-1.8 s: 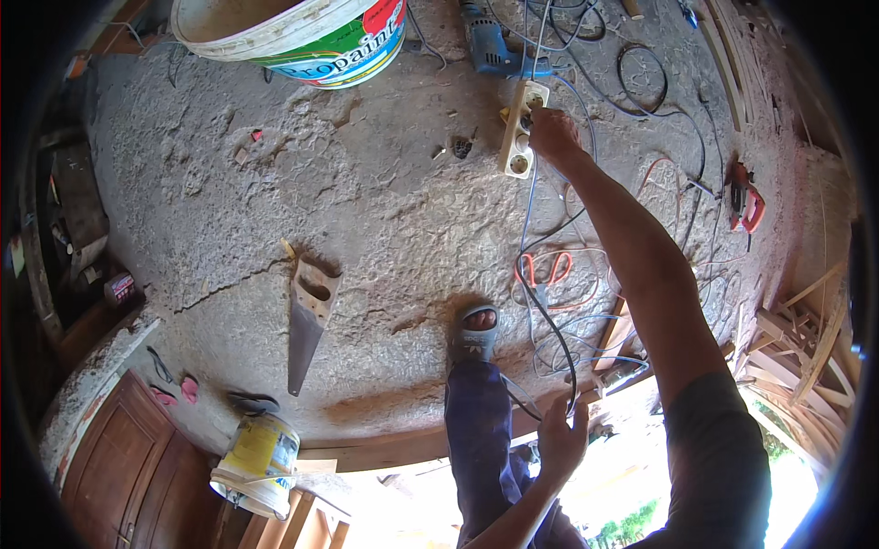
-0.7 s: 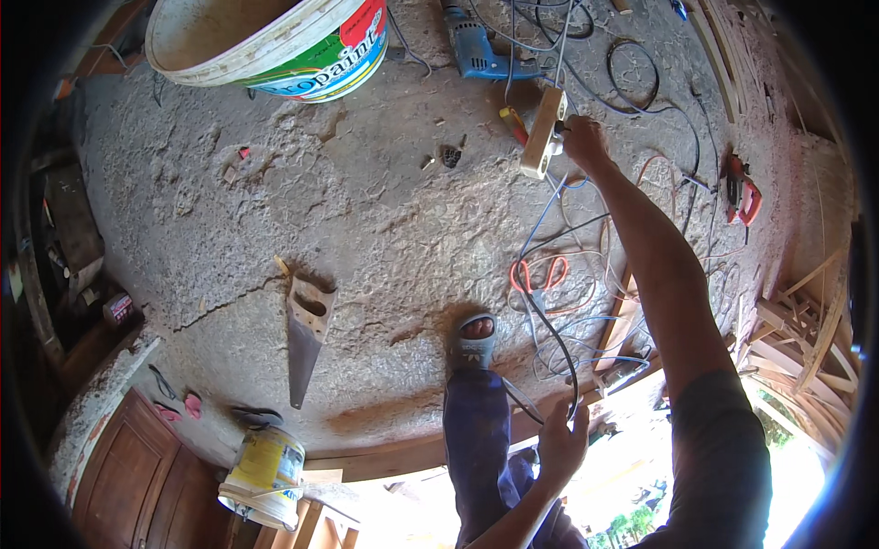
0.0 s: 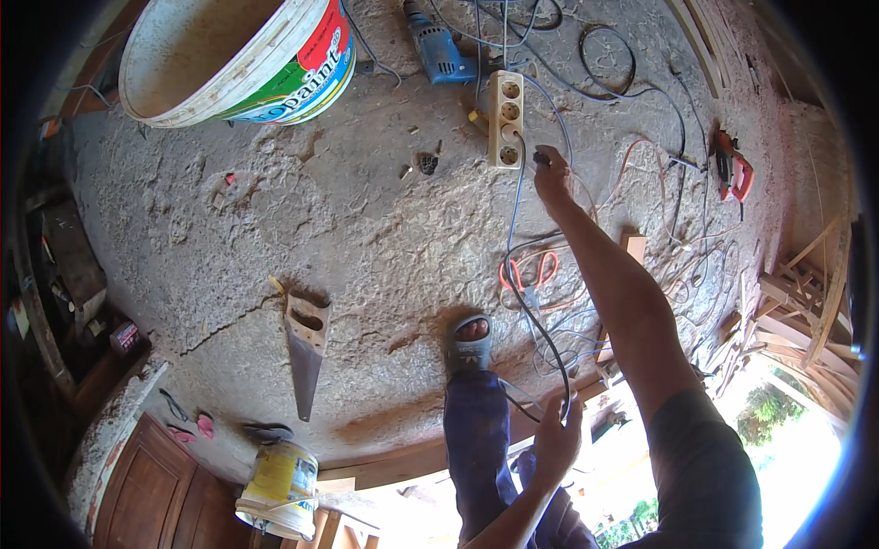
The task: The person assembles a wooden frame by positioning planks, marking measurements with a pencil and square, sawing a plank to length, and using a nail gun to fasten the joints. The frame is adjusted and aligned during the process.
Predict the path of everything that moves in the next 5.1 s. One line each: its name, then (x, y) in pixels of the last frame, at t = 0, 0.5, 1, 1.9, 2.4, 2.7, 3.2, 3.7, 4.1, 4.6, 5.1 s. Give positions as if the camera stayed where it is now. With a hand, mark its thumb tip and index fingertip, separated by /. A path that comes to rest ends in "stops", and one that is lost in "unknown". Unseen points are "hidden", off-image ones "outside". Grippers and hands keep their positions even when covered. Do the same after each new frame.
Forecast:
white power strip: (505, 119) (505, 119) (505, 119) (505, 119) (523, 115) (525, 114) stops
black power cord with plug: (554, 349) (546, 347) (546, 346) (554, 347) (552, 345) (553, 349) (557, 346) (538, 345) (422, 292) stops
left hand: (577, 401)/(572, 398) (571, 405)/(566, 400) (572, 402)/(565, 392) (576, 398)/(572, 398) (575, 398)/(572, 395) (578, 398)/(573, 393) (580, 397)/(576, 393) (565, 399)/(549, 385) (554, 410)/(524, 382) (578, 469)/(565, 442) (495, 457)/(489, 438)
right hand: (537, 164)/(538, 142) (523, 159)/(529, 159) (578, 173)/(580, 161) (537, 149)/(537, 147) (539, 153)/(538, 146) (536, 150)/(536, 145) (533, 150)/(533, 143) (525, 150)/(525, 139) (558, 379)/(566, 361) (578, 474)/(578, 468) (544, 515)/(544, 510)

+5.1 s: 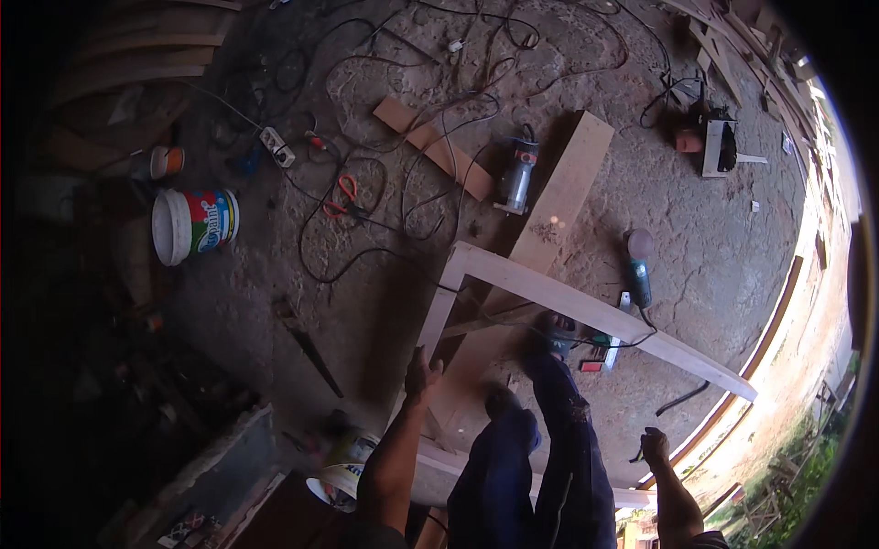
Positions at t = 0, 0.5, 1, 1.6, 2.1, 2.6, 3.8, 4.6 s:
black power cord with plug: (343, 270) (343, 270) (343, 270) (343, 270) (451, 246) (346, 380) (379, 389) (379, 389)
blue and black angle grinder: (640, 273) (640, 273) (640, 273) (640, 251) (639, 245) (569, 339) (515, 325) (469, 309)
left hand: (439, 360)/(420, 342) (464, 357)/(437, 334) (442, 337)/(422, 325) (470, 326)/(460, 322) (462, 300)/(456, 300) (355, 407)/(343, 407) (531, 319)/(528, 325) (469, 283)/(486, 263)
right hand: (644, 436)/(647, 429) (642, 371)/(641, 360) (637, 259)/(631, 254) (632, 259)/(636, 242) (634, 246)/(640, 220) (579, 304)/(564, 261) (509, 285)/(515, 258) (466, 275)/(476, 243)

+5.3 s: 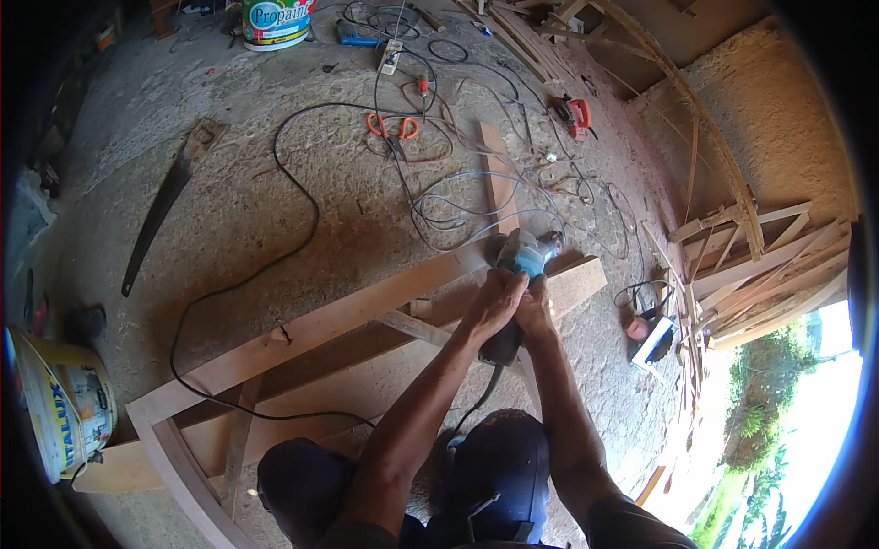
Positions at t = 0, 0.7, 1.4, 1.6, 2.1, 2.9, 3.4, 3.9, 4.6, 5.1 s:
black power cord with plug: (227, 288) (227, 288) (227, 288) (227, 288) (227, 288) (227, 288) (227, 288) (227, 288) (227, 288) (242, 364)
blue and black angle grinder: (514, 285) (517, 290) (504, 287) (451, 305) (471, 279) (438, 314) (341, 348) (494, 260) (368, 340) (419, 331)
left hand: (522, 274)/(517, 282) (526, 279)/(518, 284) (505, 272)/(498, 282) (450, 296)/(450, 295) (472, 267)/(468, 274) (431, 309)/(428, 304) (320, 343)/(332, 326) (502, 250)/(499, 256) (358, 337)/(361, 327) (246, 358)/(238, 359)
right hand: (500, 270)/(516, 265) (506, 277)/(523, 275) (487, 276)/(504, 262) (439, 298)/(459, 267) (469, 271)/(489, 253) (429, 309)/(453, 269) (330, 350)/(352, 292) (482, 251)/(499, 235) (353, 341)/(376, 285) (395, 321)/(412, 267)

